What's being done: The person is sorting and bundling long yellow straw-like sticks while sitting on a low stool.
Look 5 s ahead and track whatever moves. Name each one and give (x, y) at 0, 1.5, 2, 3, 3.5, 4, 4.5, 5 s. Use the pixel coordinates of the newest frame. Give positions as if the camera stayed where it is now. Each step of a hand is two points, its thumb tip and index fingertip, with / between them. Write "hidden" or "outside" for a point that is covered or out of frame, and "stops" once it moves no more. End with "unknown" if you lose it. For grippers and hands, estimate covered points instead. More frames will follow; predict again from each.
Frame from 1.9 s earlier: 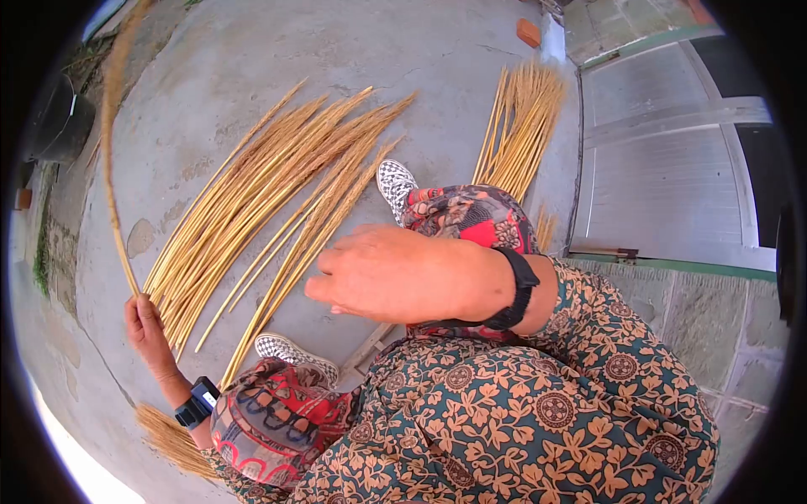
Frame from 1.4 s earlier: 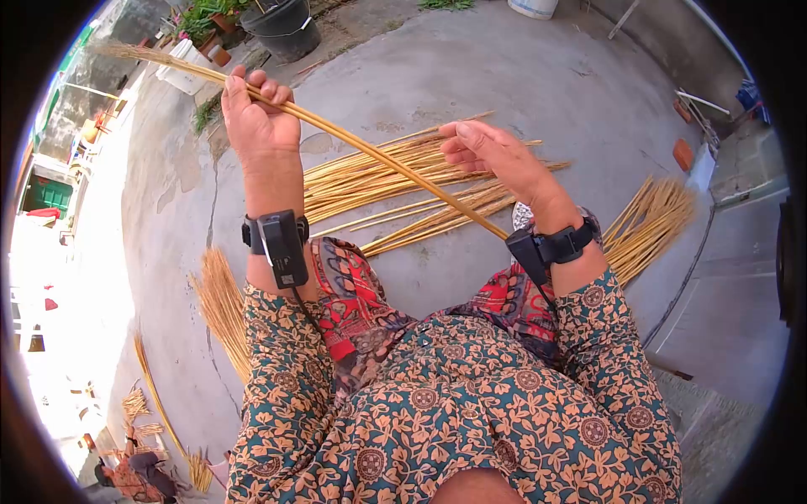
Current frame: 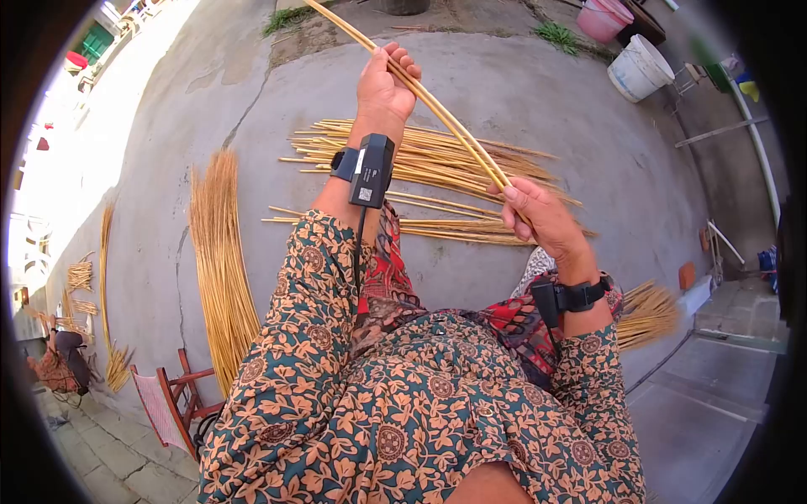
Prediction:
pair of long yellow straw stalks: (403, 76) (431, 42) (465, 75) (451, 109) (465, 116) (465, 89) (690, 279) (593, 351)
left hand: (376, 48)/(393, 45) (460, 59)/(461, 58) (464, 59)/(474, 63) (408, 47)/(416, 50) (430, 56)/(436, 61) (417, 44)/(435, 43) (417, 70)/(428, 77) (388, 101)/(393, 105)
right hand: (509, 188)/(491, 194) (507, 198)/(497, 207) (516, 193)/(504, 206) (527, 204)/(508, 212) (511, 202)/(499, 212) (530, 189)/(516, 192) (637, 324)/(633, 316) (546, 368)/(544, 365)

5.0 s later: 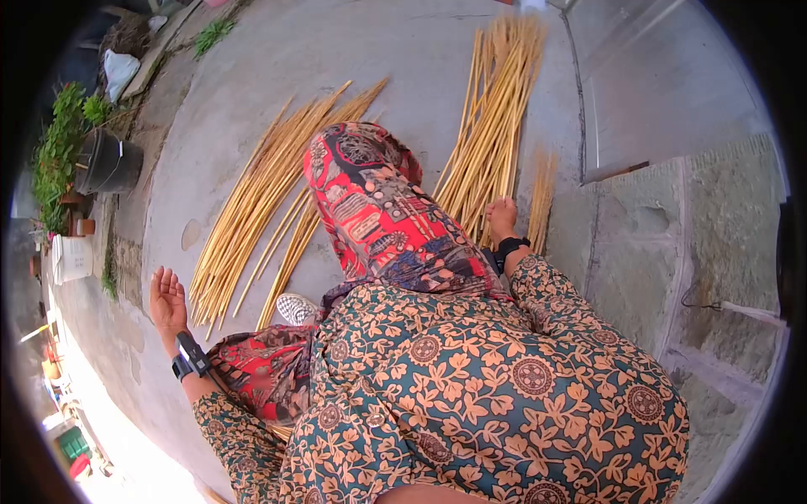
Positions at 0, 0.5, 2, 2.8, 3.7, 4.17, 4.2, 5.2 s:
small bundle of yellow straw stalks: (300, 233) (300, 233) (318, 240) (315, 240) (100, 202) (204, 174) (209, 170) (200, 145)
left hand: (154, 275)/(161, 268) (183, 268)/(190, 265) (308, 251)/(303, 236) (299, 252)/(297, 247) (85, 188)/(88, 176) (229, 180)/(218, 165) (228, 177)/(221, 163) (189, 164)/(158, 154)
right hand: (499, 195)/(496, 193) (473, 33)/(467, 22) (281, 194)/(268, 176) (287, 187)/(276, 169) (262, 124)/(259, 113) (259, 199)/(224, 165) (260, 204)/(221, 168) (220, 187)/(221, 176)

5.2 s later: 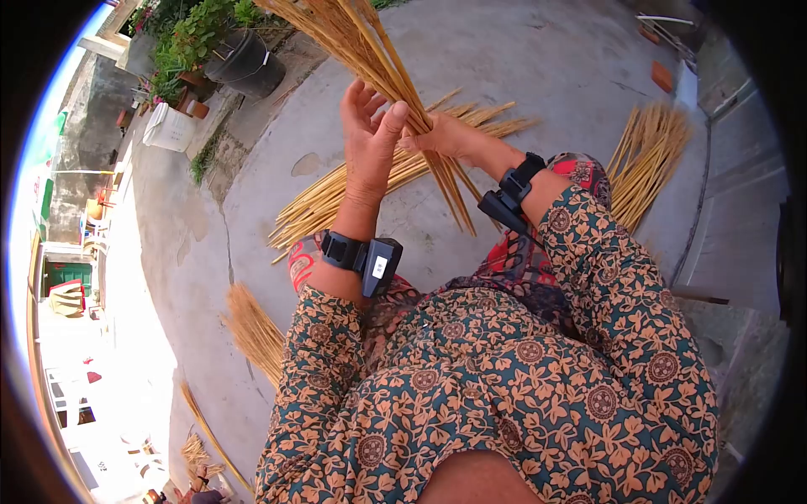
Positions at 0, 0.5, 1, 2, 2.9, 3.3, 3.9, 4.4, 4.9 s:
small bundle of yellow straw stalks: (397, 101) (463, 101) (454, 71) (447, 87) (471, 82) (474, 80) (457, 93) (459, 96) (456, 100)
left hand: (404, 104)/(368, 82) (410, 170)/(394, 140) (461, 181)/(462, 175) (440, 153)/(449, 153) (449, 156)/(453, 142) (449, 156)/(456, 145) (452, 161)/(448, 151) (469, 171)/(459, 156) (454, 165)/(465, 155)
right hand: (398, 143)/(399, 136) (477, 43)/(476, 44) (446, 35)/(445, 31) (453, 18)/(456, 27) (495, 7)/(493, 14) (494, 3)/(496, 9) (492, 9)/(491, 8) (476, 15)/(477, 13) (481, 17)/(476, 15)

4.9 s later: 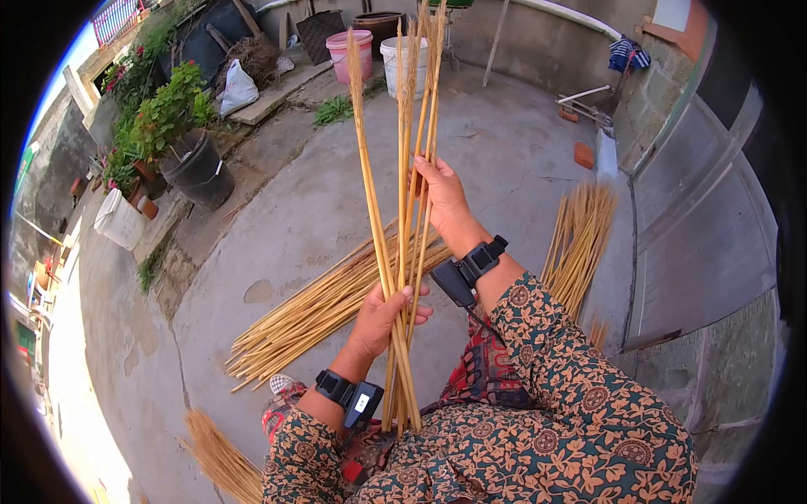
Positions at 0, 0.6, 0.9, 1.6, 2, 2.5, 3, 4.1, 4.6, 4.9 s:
small bundle of yellow straw stalks: (403, 233) (391, 258) (399, 256) (393, 219) (399, 223) (405, 222) (409, 210) (405, 225) (396, 217) (393, 223)
left hand: (407, 287)/(413, 277) (391, 281)/(403, 276) (408, 284)/(413, 276) (396, 280)/(396, 269) (403, 283)/(402, 269) (408, 287)/(410, 282) (408, 292)/(405, 280) (415, 292)/(418, 284) (398, 271)/(404, 266) (393, 274)/(402, 270)
right hand: (420, 157)/(416, 155) (416, 159)/(414, 154) (413, 162)/(416, 162) (418, 164)/(423, 148) (410, 165)/(409, 159) (406, 168)/(405, 167) (398, 174)/(403, 170) (401, 172)/(394, 158) stops

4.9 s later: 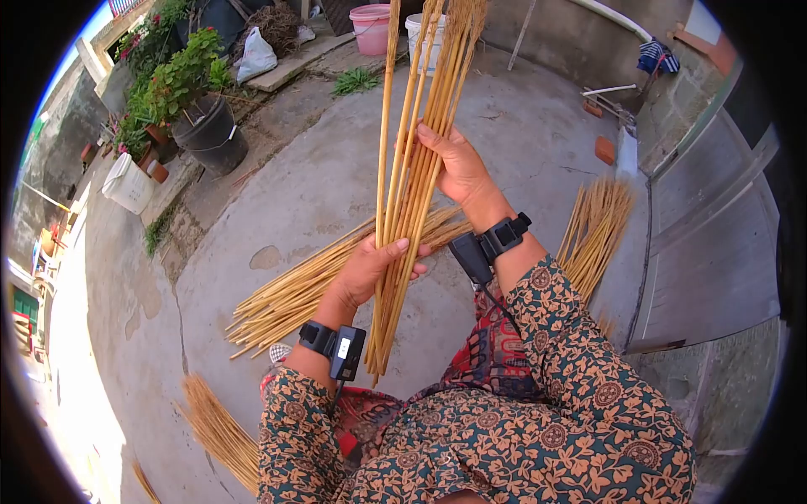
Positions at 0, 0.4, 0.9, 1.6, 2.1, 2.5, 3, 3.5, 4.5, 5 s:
small bundle of yellow straw stalks: (409, 183) (407, 209) (409, 224) (424, 215) (436, 203) (427, 205) (388, 194) (375, 182) (375, 170) (387, 172)
left hand: (405, 239)/(415, 236) (409, 244)/(420, 243) (416, 255)/(425, 255) (428, 246)/(434, 240) (439, 238)/(444, 238) (431, 240)/(436, 242) (410, 227)/(418, 224) (399, 217)/(411, 214) (398, 216)/(405, 214) (405, 218)/(412, 216)
right hand: (423, 127)/(416, 121) (413, 139)/(405, 124) (410, 148)/(397, 136) (441, 133)/(436, 105) (457, 130)/(445, 112) (444, 128)/(433, 118) (376, 165)/(368, 161) (386, 145)/(374, 142) (386, 148)/(395, 142) (391, 134)/(406, 114)

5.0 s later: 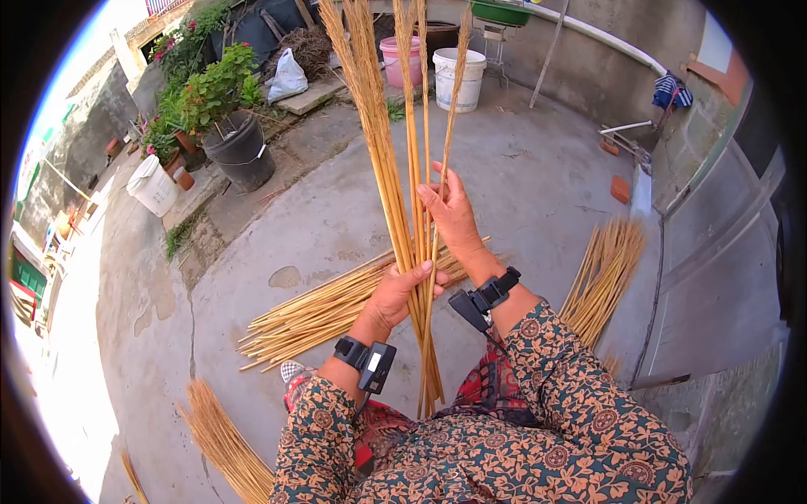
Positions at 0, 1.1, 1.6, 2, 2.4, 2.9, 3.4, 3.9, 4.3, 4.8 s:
left hand: (427, 262)/(433, 260) (432, 267)/(450, 261) (434, 263)/(447, 259) (432, 263)/(445, 259) (434, 263)/(445, 259) (439, 264)/(446, 265) (445, 267)/(454, 264) (437, 262)/(444, 255) stops
right hand: (420, 187)/(432, 166) (410, 205)/(411, 185) (420, 189)/(417, 177) (422, 190)/(424, 169) (422, 191)/(431, 161) (429, 182)/(431, 165) (433, 174)/(435, 165) (428, 180)/(432, 163) (433, 179)/(428, 170) (427, 187)/(426, 168)

